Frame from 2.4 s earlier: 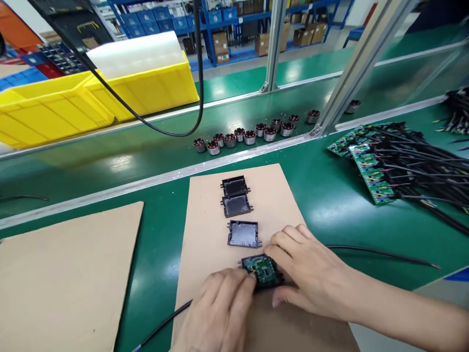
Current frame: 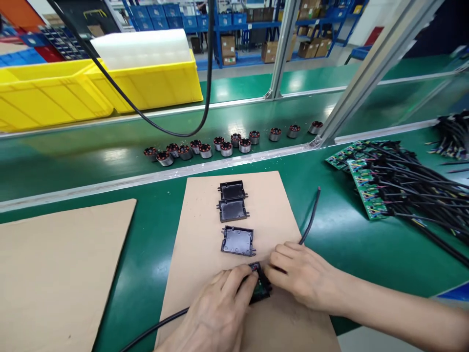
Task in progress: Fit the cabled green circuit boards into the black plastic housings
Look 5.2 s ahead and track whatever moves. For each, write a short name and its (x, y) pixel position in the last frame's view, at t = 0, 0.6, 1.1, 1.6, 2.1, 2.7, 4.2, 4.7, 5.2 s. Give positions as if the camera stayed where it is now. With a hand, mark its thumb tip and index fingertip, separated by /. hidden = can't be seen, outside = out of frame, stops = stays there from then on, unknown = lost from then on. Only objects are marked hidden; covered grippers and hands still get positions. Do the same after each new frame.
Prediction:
black plastic housing: (253, 284) (253, 285) (183, 197) (195, 128) (29, 157) stops
cabled green circuit board: (254, 284) (254, 285) (186, 194) (195, 128) (28, 156) stops
cabled green circuit board: hidden hidden hidden hidden hidden hidden (256, 263) (257, 280) (272, 265)
cabled green circuit board: hidden hidden hidden hidden hidden (359, 200) (258, 295) (258, 297) (261, 287)
cabled green circuit board: hidden hidden hidden hidden hidden hidden (265, 329) (267, 325) (252, 324)
left hand: (238, 305)/(257, 275) (238, 303)/(251, 269) (177, 205)/(174, 180) (196, 127)/(192, 117) (294, 212)/(292, 197) unknown
right hand: (274, 274)/(271, 278) (276, 275)/(270, 279) (306, 172)/(288, 170) (319, 219)/(303, 208) (383, 186)/(393, 176) unknown

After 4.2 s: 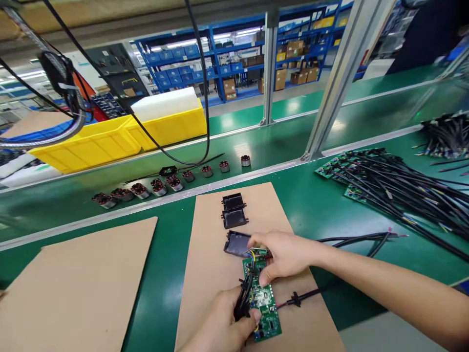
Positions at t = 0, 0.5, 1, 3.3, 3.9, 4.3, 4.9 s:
black plastic housing: (237, 243) (237, 243) (237, 243) (237, 243) (237, 243) (224, 260) (233, 267)
cabled green circuit board: (256, 264) (258, 280) (266, 259) (257, 267) (237, 267) (221, 260) (227, 266)
cabled green circuit board: (267, 324) (270, 322) (256, 322) (255, 312) stops
left hand: (265, 320)/(260, 315) (260, 317)/(261, 314) (228, 308)/(231, 300) (222, 284)/(226, 277) (227, 271)/(232, 257) (218, 256)/(216, 252) (227, 282)/(226, 253)
right hand: (262, 282)/(254, 258) (275, 301)/(261, 279) (268, 260)/(268, 264) (300, 253)/(302, 265) (253, 253)/(259, 261) (228, 253)/(224, 253) (238, 257)/(233, 258)

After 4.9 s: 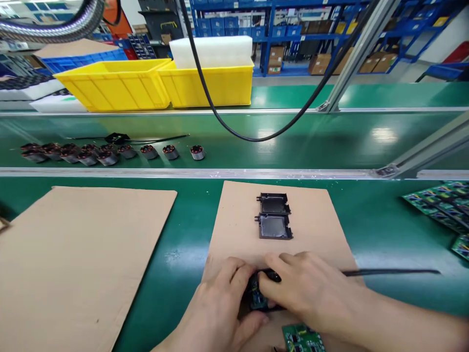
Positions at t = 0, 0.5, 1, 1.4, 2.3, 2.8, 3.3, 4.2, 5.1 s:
black plastic housing: (262, 290) (261, 297) (264, 295) (264, 293) (282, 303) (286, 300) (286, 301) (302, 306) (272, 152)
cabled green circuit board: (259, 292) (260, 292) (272, 296) (281, 297) (311, 320) (309, 310) (297, 307) (315, 313) (274, 152)
left hand: (255, 314)/(258, 272) (260, 321)/(261, 277) (238, 303)/(249, 305) (242, 307)/(247, 299) (273, 337)/(290, 315) (260, 322)/(282, 311) (268, 330)/(279, 313) (263, 333)/(291, 294) (259, 166)/(261, 144)
right hand: (278, 287)/(273, 289) (285, 297)/(274, 298) (282, 291)/(274, 298) (274, 286)/(271, 295) (295, 327)/(292, 291) (299, 332)/(292, 290) (315, 307)/(310, 319) (312, 295)/(307, 304) (344, 307)/(349, 313)

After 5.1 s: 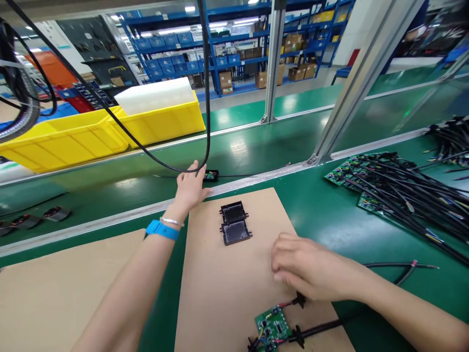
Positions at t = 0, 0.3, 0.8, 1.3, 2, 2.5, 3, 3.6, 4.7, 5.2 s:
black plastic housing: (210, 176) (167, 190) stops
black plastic housing: (235, 233) (237, 231) (245, 271) (242, 275) (241, 273) (242, 273) (245, 278) (237, 278) (245, 270) (244, 270)
cabled green circuit board: (210, 176) (168, 189) stops
cabled green circuit board: (272, 324) (272, 322) (250, 296) (242, 275) (239, 274) (240, 274) (243, 278) (238, 277) (245, 268) (244, 269)
left hand: (212, 185)/(210, 167) (235, 258)/(240, 246) (253, 296)/(254, 304) (244, 295)/(233, 259) (224, 288)/(224, 291) (227, 271)/(228, 296) (221, 281)/(223, 285) (222, 281)/(230, 284) (240, 293)/(254, 283) (234, 296)/(252, 286)
right hand: (281, 276)/(285, 279) (287, 307)/(287, 308) (274, 286)/(264, 283) (253, 276)/(241, 267) (253, 266)/(249, 273) (253, 265)/(248, 270) (251, 269)/(250, 274) (244, 291)/(242, 280) (278, 264)/(273, 263) (275, 262)/(271, 276)

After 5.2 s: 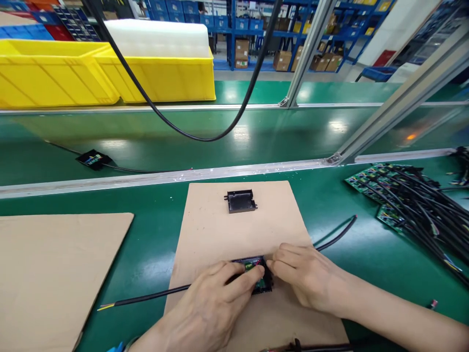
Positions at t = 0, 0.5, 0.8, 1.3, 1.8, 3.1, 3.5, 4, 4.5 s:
black plastic housing: (254, 276) (266, 281) (263, 274) (269, 280) (162, 151) stops
black plastic housing: (240, 201) (240, 201) (240, 201) (240, 201) (240, 201) (240, 201) (247, 282) (254, 297) (253, 300)
cabled green circuit board: (254, 275) (263, 277) (258, 270) (261, 275) (162, 151) stops
cabled green circuit board: outside outside outside hidden hidden (241, 314) (247, 280) (250, 293) (247, 296)
left hand: (232, 297)/(253, 289) (239, 300)/(264, 278) (250, 307)/(268, 273) (228, 277)/(234, 244) (229, 189)/(225, 164) (252, 337)/(264, 337) (244, 321)/(252, 264) (251, 330)/(249, 288) (236, 316)/(232, 333)
right hand: (286, 268)/(278, 282) (280, 273)/(273, 275) (275, 277)/(271, 278) (288, 249)/(270, 245) (303, 237)/(295, 228) (269, 331)/(263, 327) (262, 308)/(257, 290) (268, 296)/(266, 302) (267, 296)/(269, 307)

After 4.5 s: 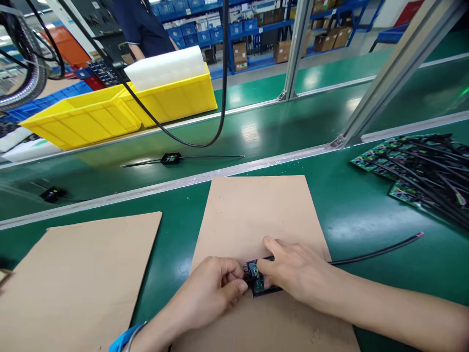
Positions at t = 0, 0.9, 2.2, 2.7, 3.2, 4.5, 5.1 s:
black plastic housing: (263, 277) (263, 277) (270, 293) (272, 293) (271, 290) (249, 263) (201, 154)
cabled green circuit board: (259, 276) (258, 278) (271, 292) (273, 293) (271, 286) (248, 261) (201, 154)
left hand: (244, 284)/(242, 297) (230, 284)/(248, 278) (266, 304)/(272, 297) (266, 306)/(271, 298) (266, 304)/(280, 282) (244, 287)/(244, 250) (197, 175)/(195, 165)
right hand: (272, 271)/(274, 279) (252, 272)/(254, 260) (307, 293)/(289, 268) (302, 293)/(298, 301) (295, 291)/(291, 292) (326, 248)/(311, 250) (327, 230)/(325, 215)

